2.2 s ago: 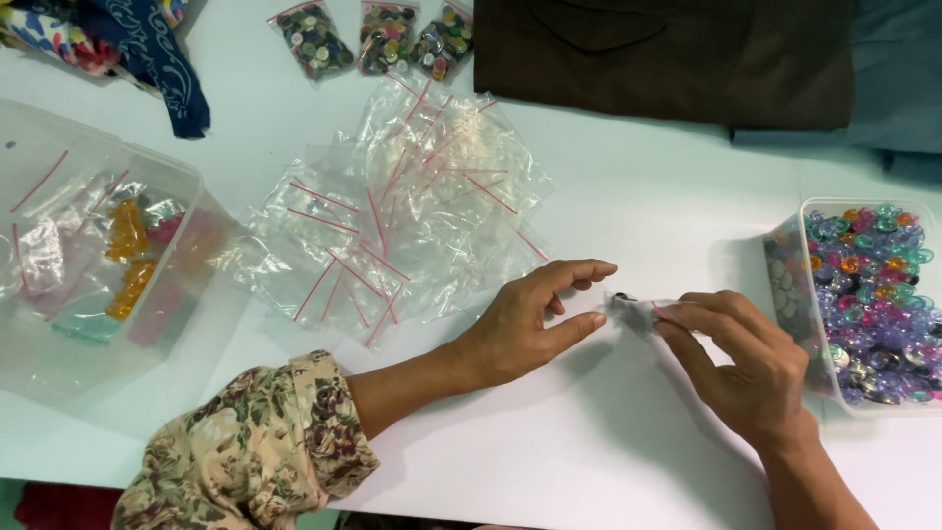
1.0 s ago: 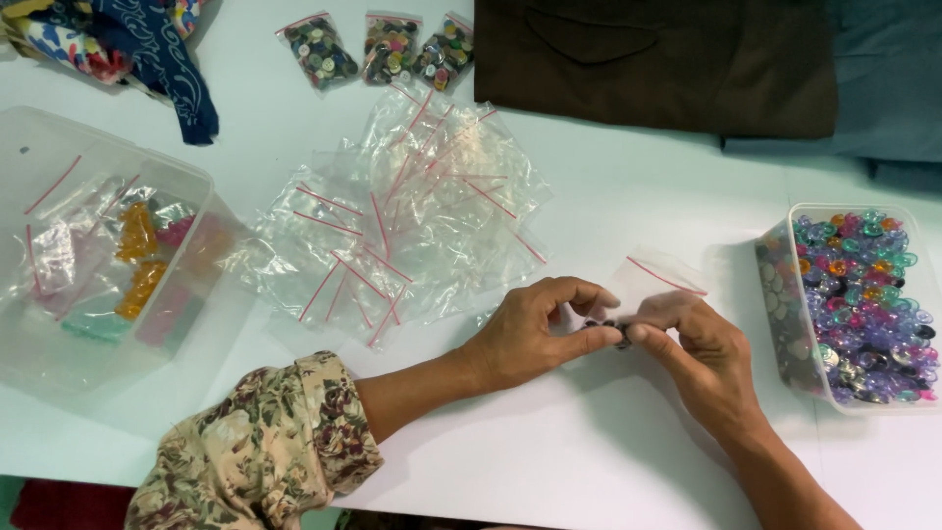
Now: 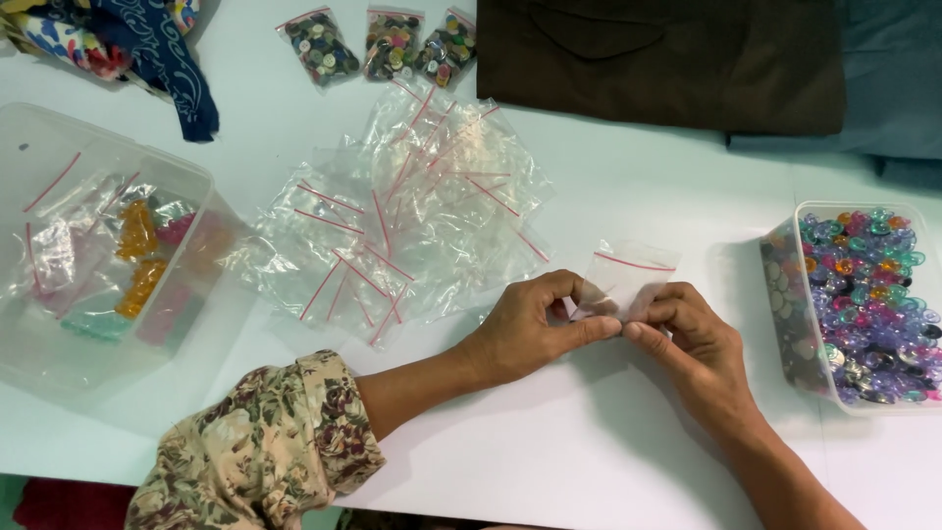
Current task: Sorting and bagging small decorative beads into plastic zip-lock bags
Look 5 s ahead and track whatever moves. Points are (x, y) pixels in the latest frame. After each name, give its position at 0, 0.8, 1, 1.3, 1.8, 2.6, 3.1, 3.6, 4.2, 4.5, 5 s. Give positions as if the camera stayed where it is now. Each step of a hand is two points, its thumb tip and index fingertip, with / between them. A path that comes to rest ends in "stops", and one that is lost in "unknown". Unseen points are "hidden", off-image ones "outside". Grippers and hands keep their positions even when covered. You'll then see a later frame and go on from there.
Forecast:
zip-lock bag of black beads: (624, 284) (632, 287) (623, 289) (616, 301) (611, 329) (634, 317) (631, 317) (628, 327) (636, 343) (631, 343) (624, 321)
left hand: (612, 330)/(597, 317) (613, 335)/(611, 310) (612, 333)/(606, 321) (609, 338)/(603, 325) (601, 356)/(589, 345) (608, 352)/(603, 347) (619, 358)/(621, 320) (617, 339)/(614, 329) (630, 351)/(631, 337) (623, 336)/(623, 323) (604, 309)/(604, 297)
right hand: (632, 327)/(631, 332) (630, 329)/(631, 328) (624, 332)/(625, 326) (661, 316)/(651, 314) (645, 333)/(645, 324) (650, 330)/(649, 317) (641, 332)/(638, 321) (627, 355)/(626, 332) (601, 361)/(606, 358) (576, 375)/(584, 369) (608, 350)/(596, 349)

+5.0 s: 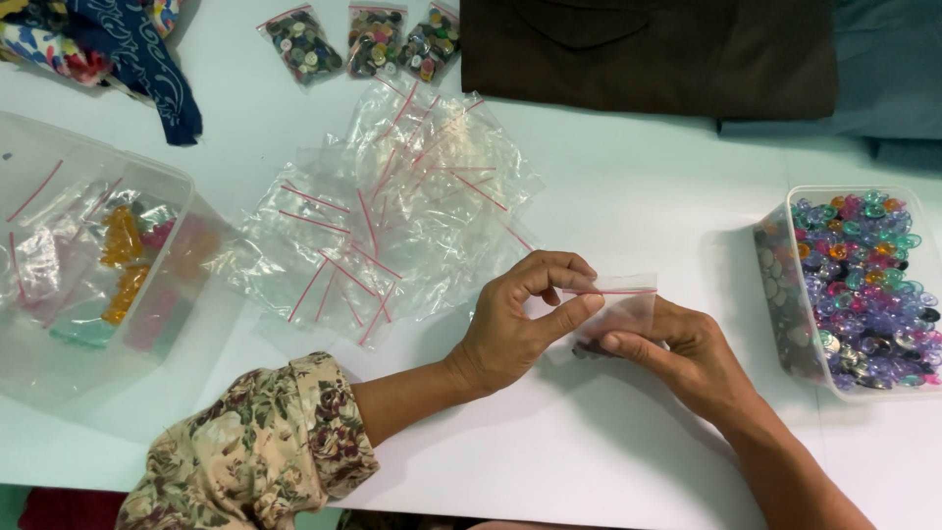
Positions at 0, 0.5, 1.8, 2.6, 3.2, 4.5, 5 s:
zip-lock bag of black beads: (614, 314) (627, 311) (607, 330) (617, 334) (586, 307) (30, 265) (87, 289)
left hand: (593, 302)/(593, 291) (607, 323)/(606, 309) (602, 332)/(592, 325) (607, 320)/(601, 313) (573, 277)/(566, 277) outside (33, 235)/outside
right hand: (599, 344)/(587, 343) (629, 331)/(623, 327) (651, 336)/(649, 325) (565, 362)/(564, 364) (590, 326)/(577, 340) (63, 252)/(52, 186) (127, 276)/(101, 256)

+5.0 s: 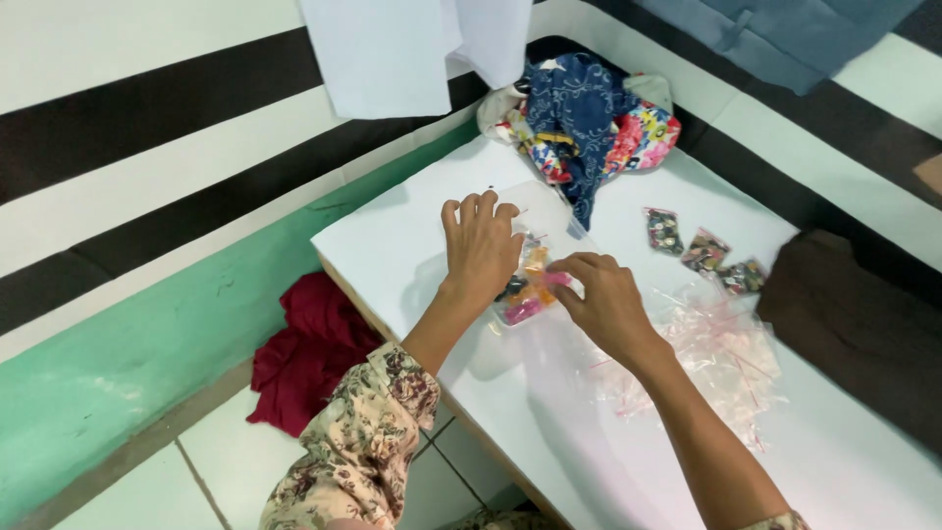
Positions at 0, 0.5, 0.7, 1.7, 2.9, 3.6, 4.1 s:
left hand: (517, 239)/(512, 216) (835, 481)/(850, 465) (866, 514)/(885, 502) outside outside outside outside
right hand: (554, 288)/(547, 271) (823, 482)/(822, 462) (862, 525)/(858, 507) outside/(860, 524) outside/(905, 528) outside outside

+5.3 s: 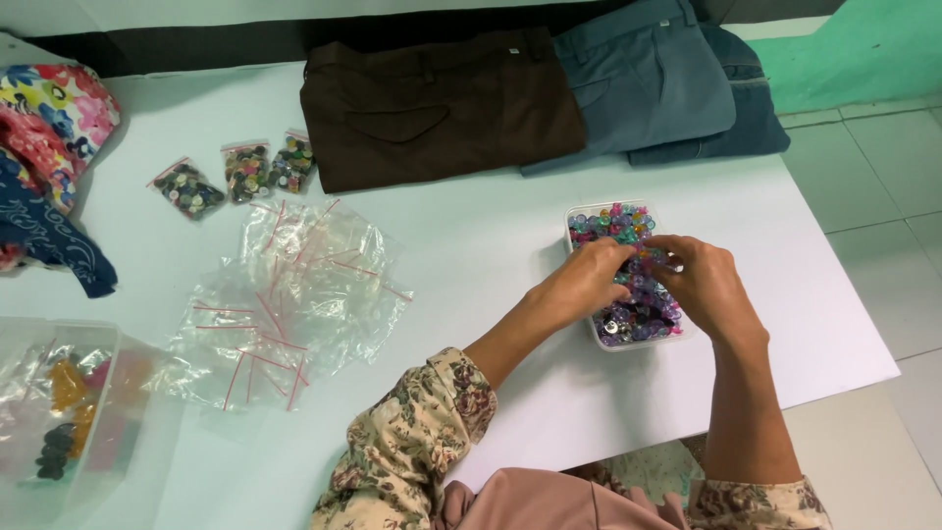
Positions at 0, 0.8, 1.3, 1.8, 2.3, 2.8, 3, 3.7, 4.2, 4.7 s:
translucent teal bead: hidden hidden hidden (579, 270) (465, 263) (461, 267) stops
translucent teal bead: hidden hidden hidden (609, 252) (472, 267) (472, 277) stops
left hand: (619, 296)/(628, 253) (603, 275)/(599, 270) (600, 280)/(599, 275) (583, 280)/(575, 266) (460, 267)/(459, 262) (534, 278)/(535, 266) (584, 292)/(582, 286) (575, 285)/(568, 281) (464, 309)/(462, 298) (487, 305)/(485, 289)
right hand: (650, 271)/(642, 241) (622, 263)/(619, 257) (626, 254)/(630, 256) (611, 254)/(612, 255) (477, 265)/(477, 267) (570, 274)/(569, 266) (611, 283)/(615, 277) (600, 278)/(605, 272) (483, 303)/(483, 293) (505, 309)/(501, 296)

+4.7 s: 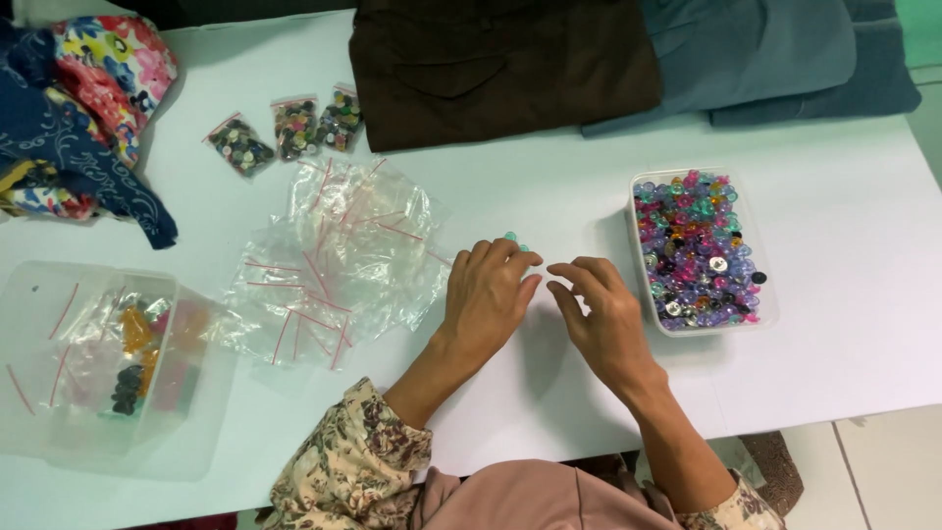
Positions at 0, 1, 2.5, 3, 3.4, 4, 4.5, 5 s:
left hand: (535, 278)/(533, 260) (649, 283)/(647, 283) (625, 235)/(621, 229) (648, 200)/(644, 207) (651, 216)/(646, 206) (513, 329)/(510, 316) (531, 317)/(528, 302) (657, 198)/(662, 186)
right hand: (554, 283)/(551, 269) (702, 253)/(710, 246) (670, 227)/(667, 220) (664, 227)/(667, 218) (676, 221)/(680, 215) (543, 331)/(540, 323) (555, 327)/(548, 315) (721, 202)/(716, 190)

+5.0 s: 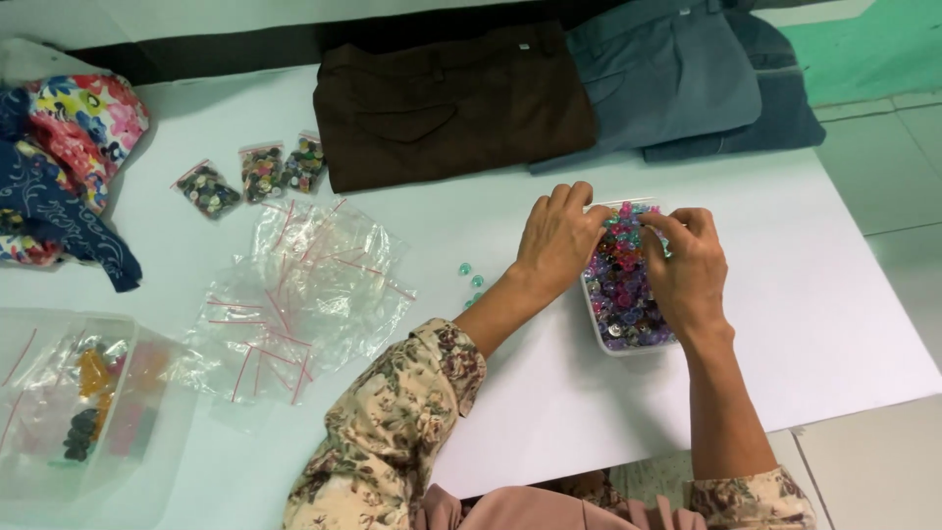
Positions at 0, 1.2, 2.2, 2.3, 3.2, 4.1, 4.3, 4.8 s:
translucent teal bead: hidden (563, 259) (462, 387) (450, 393) (450, 393) hidden hidden hidden
translucent teal bead: hidden (613, 246) (477, 381) (465, 391) (465, 391) hidden hidden hidden
empty clear zip-lock bag: hidden hidden (279, 382) (279, 382) (276, 381) (271, 388) (354, 384) (474, 387)
left hand: (599, 228)/(601, 217) (559, 263)/(558, 251) (476, 390)/(469, 368) (459, 390)/(456, 371) (267, 417)/(263, 411) (284, 402)/(219, 373) (339, 382)/(336, 380) (465, 399)/(461, 399)
right hand: (651, 230)/(646, 220) (624, 248)/(628, 239) (499, 381)/(502, 363) (492, 373)/(487, 360) (266, 375)/(294, 343) (317, 390)/(309, 379) (382, 385)/(369, 372) (487, 397)/(488, 378)

